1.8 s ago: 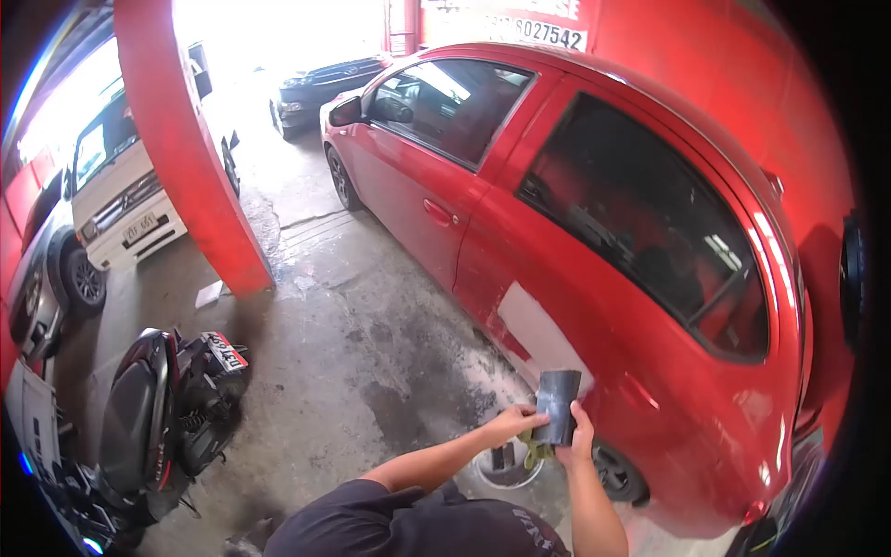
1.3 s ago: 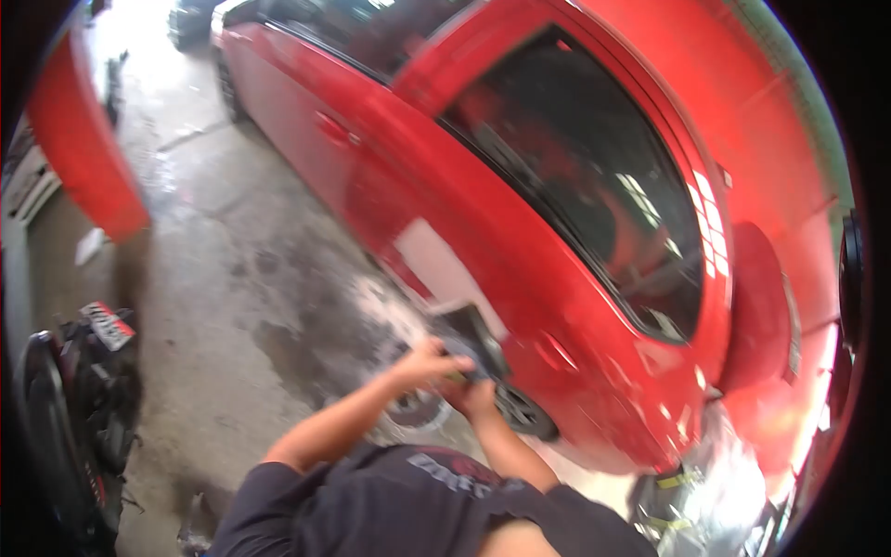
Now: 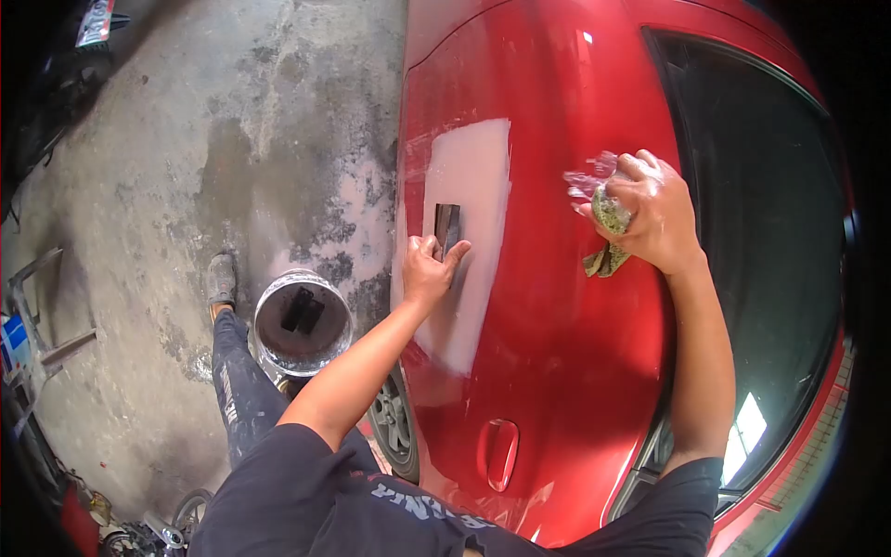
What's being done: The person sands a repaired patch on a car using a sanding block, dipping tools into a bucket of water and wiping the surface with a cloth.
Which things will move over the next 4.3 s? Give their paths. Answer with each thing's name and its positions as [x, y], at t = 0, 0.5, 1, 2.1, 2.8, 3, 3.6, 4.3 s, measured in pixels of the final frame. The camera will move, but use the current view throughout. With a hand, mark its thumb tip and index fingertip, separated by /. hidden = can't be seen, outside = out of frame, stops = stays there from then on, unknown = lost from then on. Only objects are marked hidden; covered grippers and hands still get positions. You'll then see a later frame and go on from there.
wooden sanding block wrapped in sandpaper: [447, 237] [436, 207] [435, 250] [436, 218] [438, 302] [434, 195] [440, 294] [438, 196]
green cloth: [608, 227] [602, 206] [602, 203] stops
left hand: [469, 248]/[435, 259] [449, 218]/[428, 196] [445, 271]/[430, 234] [446, 240]/[431, 204] [446, 320]/[430, 278] [441, 208]/[429, 178] [451, 320]/[436, 275] [445, 223]/[432, 187]
right hand: [597, 208]/[615, 201] [585, 190]/[611, 181] [583, 190]/[606, 171] stops

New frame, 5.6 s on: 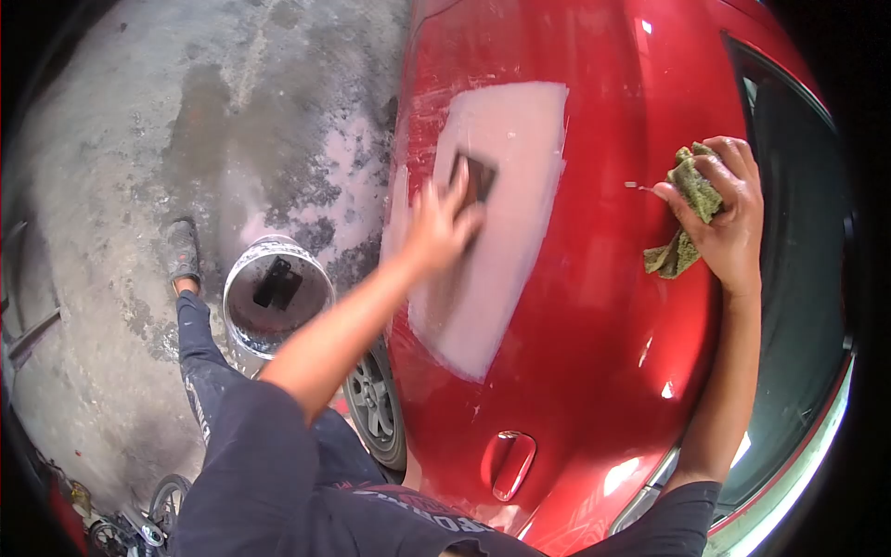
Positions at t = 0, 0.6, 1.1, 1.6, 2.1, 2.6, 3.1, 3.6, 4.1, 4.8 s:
wooden sanding block wrapped in sandpaper: [472, 189] [484, 296] [495, 201] [477, 154] [490, 202] [479, 281] [468, 293] [454, 237] [445, 190] [453, 299]
left hand: [476, 231]/[464, 179] [494, 331]/[484, 272] [498, 235]/[488, 174] [484, 190]/[470, 137] [503, 235]/[479, 175] [488, 314]/[479, 253] [471, 312]/[458, 258] [462, 267]/[439, 218] [455, 199]/[430, 165] [460, 332]/[441, 275]

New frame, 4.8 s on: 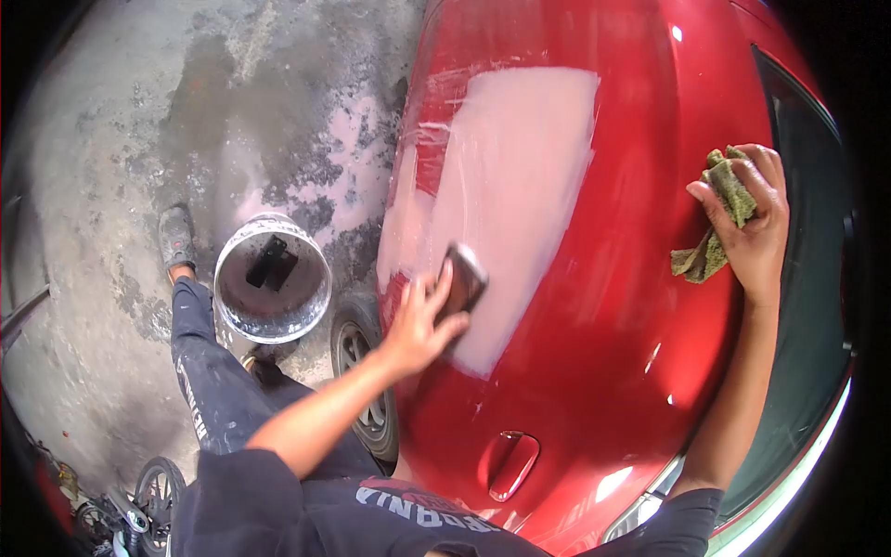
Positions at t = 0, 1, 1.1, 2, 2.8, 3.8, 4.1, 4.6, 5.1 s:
wooden sanding block wrapped in sandpaper: [461, 290] [494, 152] [491, 201] [501, 250] [516, 201] [485, 246] [475, 241] [613, 114] [729, 189]
green cloth: [721, 209] [720, 210] [718, 208] [719, 211] [720, 208] [720, 211] [719, 211] [726, 223] [647, 220]
left hand: [466, 325]/[449, 263] [508, 176]/[476, 128] [506, 233]/[480, 173] [508, 290]/[492, 223] [518, 240]/[505, 174] [497, 281]/[478, 218] [481, 276]/[464, 217] [625, 187]/[575, 78] [527, 329]/[501, 252]
right hand: [695, 187]/[725, 171] [696, 187]/[727, 168] [696, 183]/[725, 165] [698, 184]/[728, 167] [696, 184]/[727, 166] [696, 189]/[723, 168] [697, 186]/[726, 170] [741, 220]/[738, 168] [775, 203]/[746, 169]

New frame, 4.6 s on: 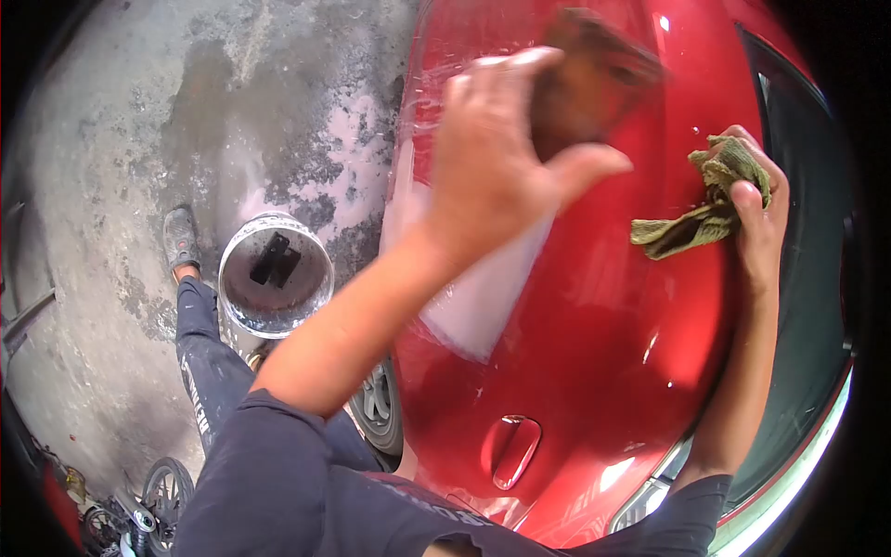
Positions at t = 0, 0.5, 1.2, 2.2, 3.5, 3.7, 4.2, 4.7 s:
wooden sanding block wrapped in sandpaper: [588, 91] [716, 164] [713, 162] [707, 158] [406, 163] [276, 232] [250, 270] [241, 280]
green cloth: [714, 195] [636, 199] [636, 199] [622, 196] [474, 159] [299, 222] [268, 287] [322, 285]
left hand: [605, 160]/[548, 60] [522, 310]/[494, 235] [514, 222]/[493, 159] [500, 312]/[471, 246] [316, 190]/[297, 184] [268, 262]/[258, 247] [257, 292]/[241, 276] [241, 295]/[234, 278]
right hand: [727, 189]/[723, 142] [764, 175]/[733, 144] [765, 168]/[737, 139] [753, 172]/[727, 140] [407, 167]/[421, 158] [273, 230]/[300, 231] [267, 254]/[259, 271] [243, 274]/[256, 266]

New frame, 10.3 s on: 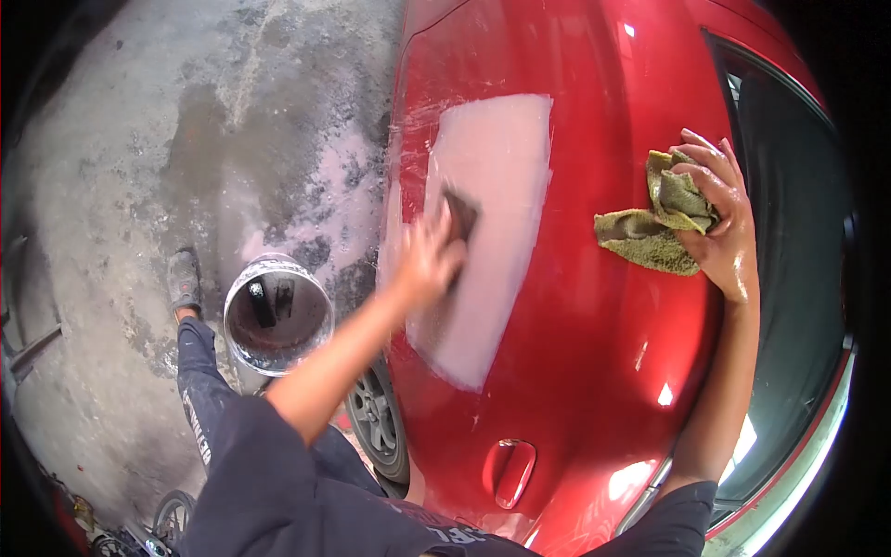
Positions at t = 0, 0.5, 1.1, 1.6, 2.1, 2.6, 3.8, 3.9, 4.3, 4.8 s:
wooden sanding block wrapped in sandpaper: [457, 226] [465, 321] [444, 215] [432, 194] [465, 236] [478, 307] [488, 237] [483, 308] [476, 307] [462, 273]
left hand: [461, 256]/[443, 207] [472, 355]/[455, 295] [452, 235]/[433, 189] [443, 203]/[422, 170] [479, 260]/[452, 209] [492, 332]/[475, 271] [494, 272]/[473, 211] [491, 332]/[476, 269] [487, 319]/[467, 258] [469, 300]/[449, 246]

